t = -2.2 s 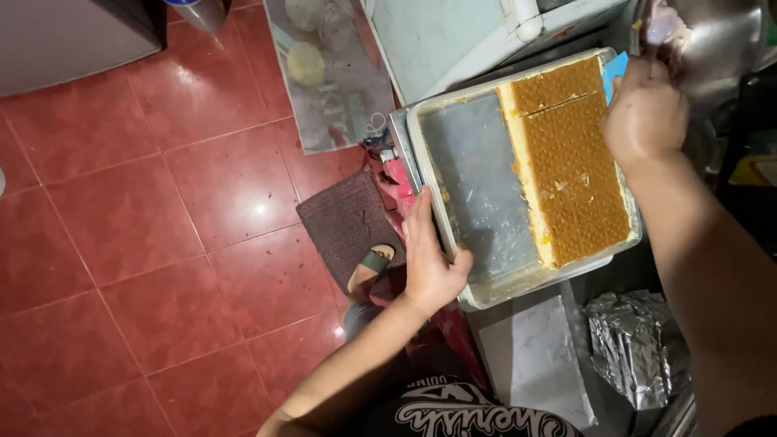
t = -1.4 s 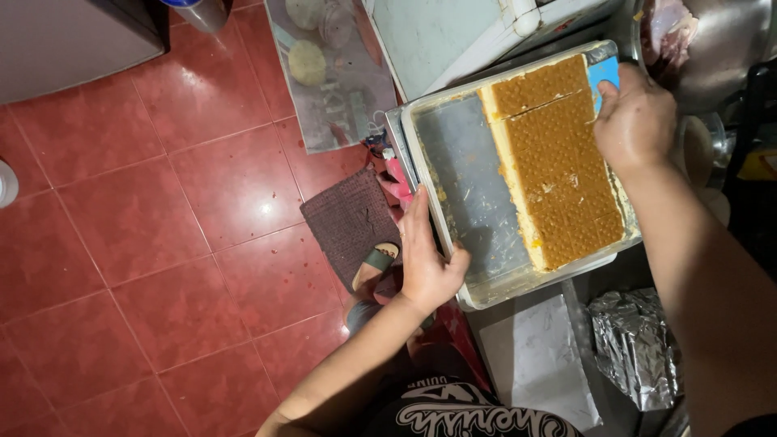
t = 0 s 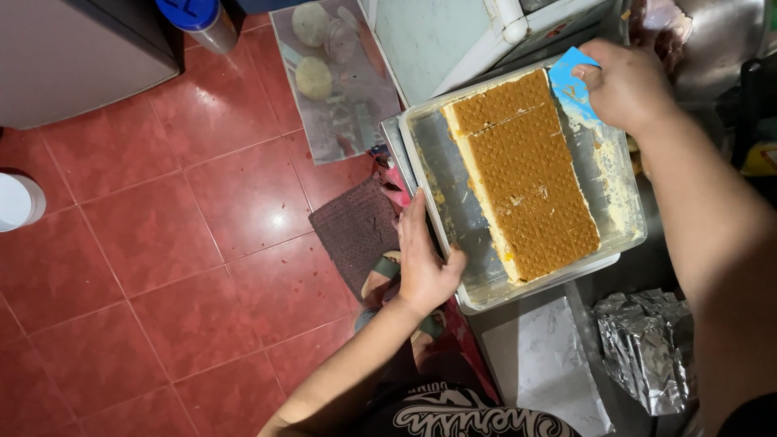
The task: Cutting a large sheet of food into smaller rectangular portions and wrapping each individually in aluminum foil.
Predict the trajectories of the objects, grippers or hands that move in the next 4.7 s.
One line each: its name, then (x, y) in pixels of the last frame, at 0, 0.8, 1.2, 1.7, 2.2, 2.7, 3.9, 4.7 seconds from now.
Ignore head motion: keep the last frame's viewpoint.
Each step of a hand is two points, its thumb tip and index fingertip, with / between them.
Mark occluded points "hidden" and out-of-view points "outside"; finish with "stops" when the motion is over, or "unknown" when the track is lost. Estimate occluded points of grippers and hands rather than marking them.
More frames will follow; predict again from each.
blue plastic scraper: (573, 80) (541, 148) (519, 158) (514, 160) (512, 160) (511, 161) (597, 94) (575, 85)
right hand: (583, 68)/(583, 53) (585, 137)/(549, 139) (550, 147)/(528, 151) (545, 149)/(522, 151) (538, 151)/(516, 154) (532, 149)/(514, 152) (614, 102)/(634, 87) (591, 95)/(613, 81)

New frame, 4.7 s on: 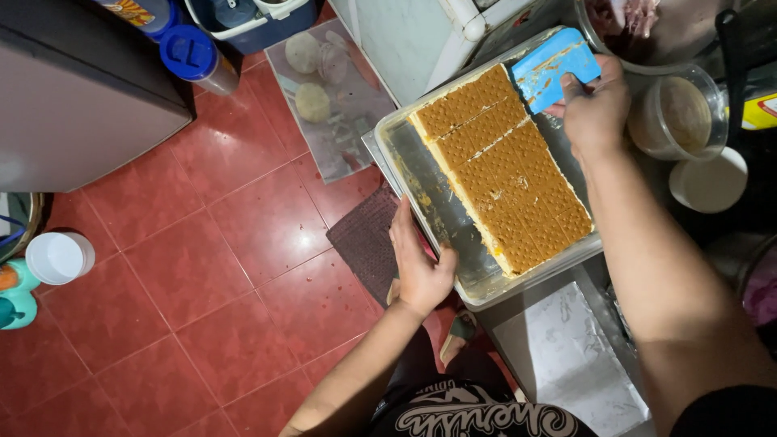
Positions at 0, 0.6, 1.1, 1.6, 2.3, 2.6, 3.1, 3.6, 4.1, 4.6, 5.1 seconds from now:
blue plastic scraper: (550, 68) (549, 74) (537, 79) (538, 73) (508, 134) (494, 143) (484, 151) (481, 154) (549, 93) (530, 105) (517, 93)
large graham cracker cake slab: (520, 193) (520, 193) (506, 201) (503, 210) stops
graham cracker cake slice: (481, 129) (481, 129) (467, 137) stops
graham cracker cake slice: (464, 102) (464, 102) (448, 110) stops
right hand: (567, 76)/(588, 58) (566, 83)/(582, 69) (553, 88)/(569, 74) (561, 79)/(581, 59) (568, 138)/(528, 128) (511, 132)/(502, 133) (517, 140)/(494, 143) (510, 143)/(489, 141) (571, 82)/(578, 72) (534, 97)/(541, 96) (516, 87)/(512, 79)

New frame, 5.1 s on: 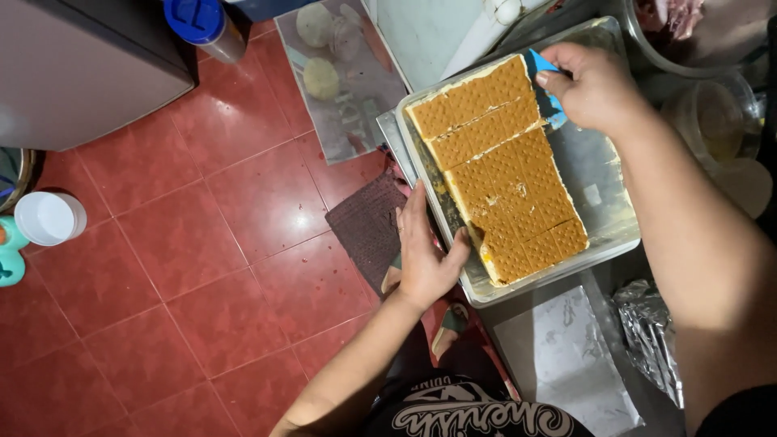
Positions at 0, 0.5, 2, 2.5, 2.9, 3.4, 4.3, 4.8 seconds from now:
blue plastic scraper: (544, 83) (559, 69) (650, 201) hidden hidden hidden hidden hidden
graham cracker cake slice: (484, 132) (484, 132) (589, 292) (570, 358) (565, 355) (568, 370) stops
graham cracker cake slice: (470, 97) (485, 106) (564, 174) hidden hidden hidden hidden hidden
left hand: (459, 232)/(421, 182) (469, 137)/(439, 32) (593, 329)/(593, 313) (596, 379)/(569, 370) (589, 377)/(558, 364) (590, 392)/(536, 372) (584, 407)/(585, 390) (582, 407)/(585, 390)
right hand: (542, 77)/(539, 67) (555, 76)/(553, 68) (684, 417)/(683, 384) outside outside outside outside outside

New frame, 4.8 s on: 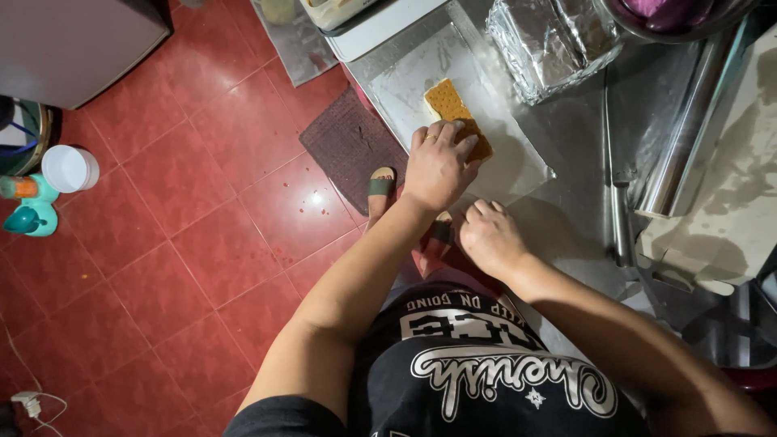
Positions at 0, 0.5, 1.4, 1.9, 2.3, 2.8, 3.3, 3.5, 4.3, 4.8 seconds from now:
left hand: (476, 164)/(472, 140) (431, 179)/(421, 148) (422, 205)/(424, 182) (420, 208)/(420, 180) (436, 168)/(434, 153) (467, 189)/(462, 194) (451, 199)/(449, 203) (446, 201)/(445, 205) (428, 84)/(444, 52) (420, 84)/(416, 84)
right hand: (466, 230)/(473, 236) (456, 232)/(465, 222) (456, 229)/(466, 221) (466, 221)/(471, 220) (481, 215)/(485, 215) (487, 211)/(491, 210) (500, 202)/(503, 203) (511, 196)/(511, 196) (514, 202)/(516, 200) (470, 163)/(479, 160)

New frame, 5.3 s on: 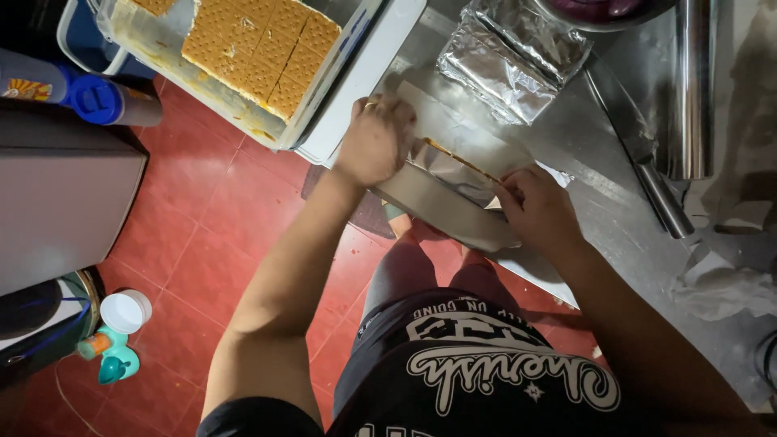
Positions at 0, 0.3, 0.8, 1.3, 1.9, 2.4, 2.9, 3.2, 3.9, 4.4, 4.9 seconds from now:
aluminum foil sheet: (458, 170) (456, 169) (464, 168) (471, 173) (472, 184) (474, 181) (469, 178) (458, 175) (451, 176) (439, 170) (445, 174)
left hand: (413, 132)/(409, 125) (458, 212)/(474, 174) (490, 235)/(501, 186) (501, 223)/(514, 183) (460, 127)/(482, 119) (486, 138)/(495, 133) (446, 137)/(442, 153) (449, 146)/(434, 154) (433, 182)/(430, 170) (439, 182)/(435, 159) (467, 152)/(400, 125)
right hand: (496, 190)/(506, 190) (495, 190)/(508, 188) (562, 176)/(578, 162) (548, 183)/(559, 180) (539, 184)/(546, 184) (554, 193)/(552, 192) (490, 191)/(506, 153) (481, 176)/(487, 170) (491, 202)/(480, 185) (456, 208)/(459, 151) (479, 196)/(469, 156)

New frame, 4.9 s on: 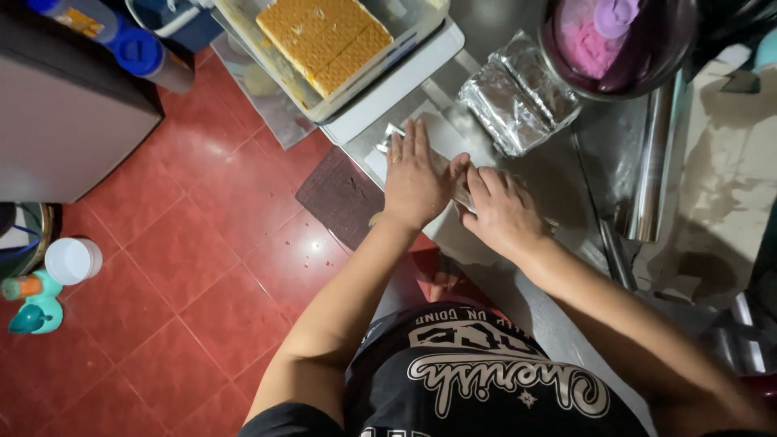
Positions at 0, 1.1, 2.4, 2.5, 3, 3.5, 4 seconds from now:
aluminum foil sheet: (447, 174) (455, 178) (519, 175) (520, 176) (527, 177) (499, 206) (537, 109)
left hand: (470, 155)/(420, 124) (460, 162)/(420, 132) (492, 163)/(482, 165) (492, 165)/(484, 167) (499, 172)/(489, 168) (492, 205)/(476, 188) (537, 95)/(512, 70)
right hand: (468, 208)/(469, 168) (475, 195)/(464, 160) (564, 159)/(591, 119) (555, 162)/(584, 120) (626, 185)/(577, 115) (553, 188)/(531, 172) (599, 81)/(583, 93)

